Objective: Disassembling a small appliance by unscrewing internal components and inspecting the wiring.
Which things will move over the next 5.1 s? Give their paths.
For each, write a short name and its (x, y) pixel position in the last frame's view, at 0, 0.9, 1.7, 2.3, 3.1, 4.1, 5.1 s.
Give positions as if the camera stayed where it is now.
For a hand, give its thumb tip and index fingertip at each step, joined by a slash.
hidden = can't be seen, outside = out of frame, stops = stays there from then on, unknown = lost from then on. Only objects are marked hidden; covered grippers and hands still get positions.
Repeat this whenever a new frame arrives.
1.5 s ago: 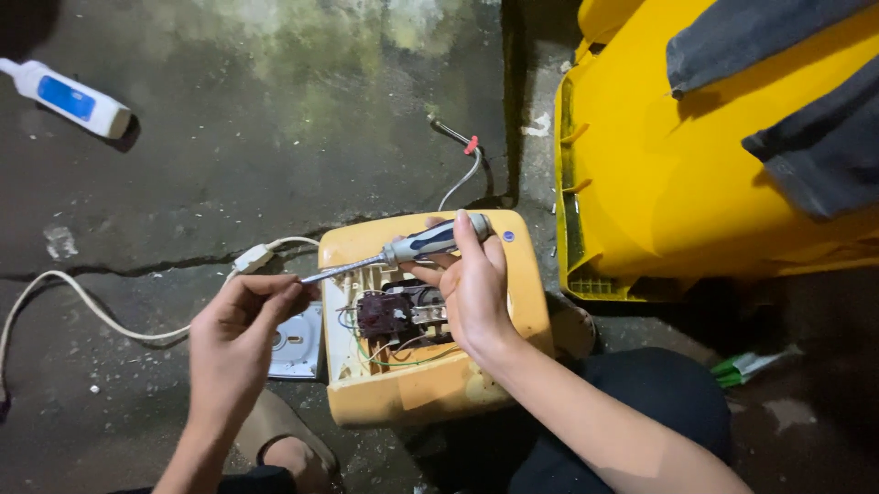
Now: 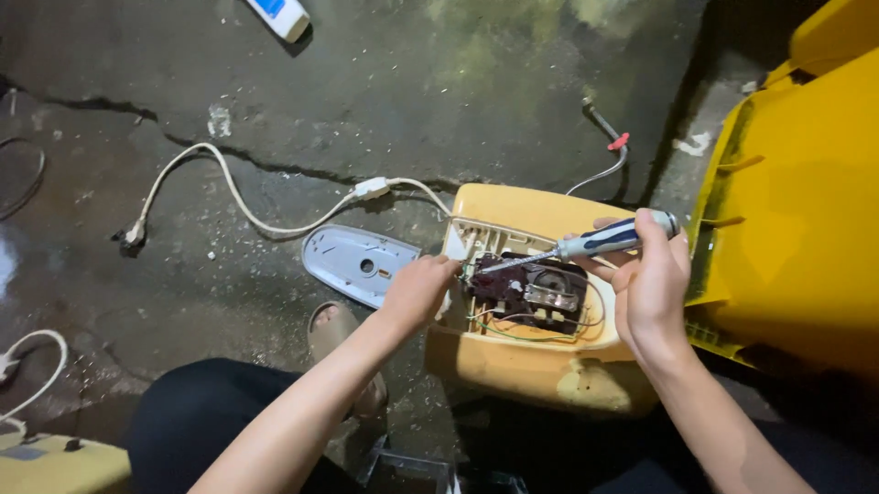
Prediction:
screwdriver with gray and blue handle: (580, 246) (522, 258) (515, 259) (508, 262) (512, 263) (501, 263) (501, 263)
right hand: (648, 212)/(644, 219) (543, 236)/(560, 219) (528, 241)/(544, 220) (517, 250)/(531, 230) (526, 248)/(541, 226) (511, 251)/(527, 228) (478, 267)/(512, 238)

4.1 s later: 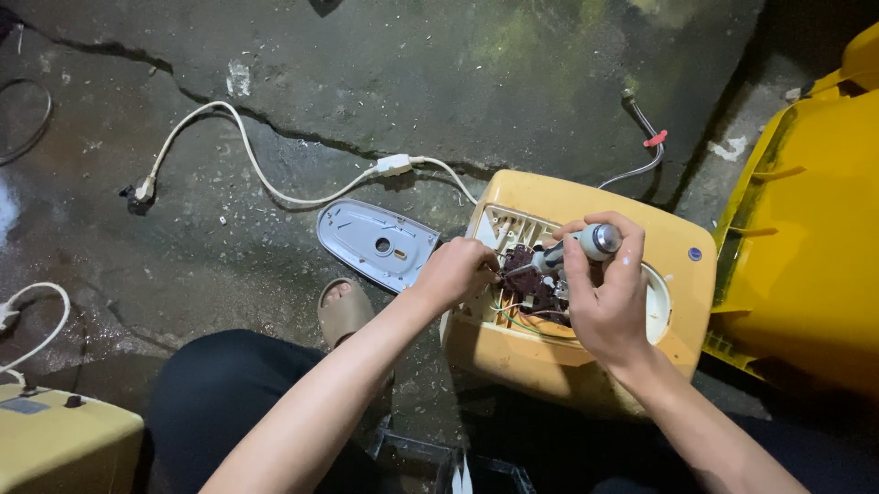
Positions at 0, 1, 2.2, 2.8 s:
right hand: (570, 240)/(590, 218) (532, 255)/(572, 228) (541, 249)/(578, 223) (527, 267)/(558, 238)

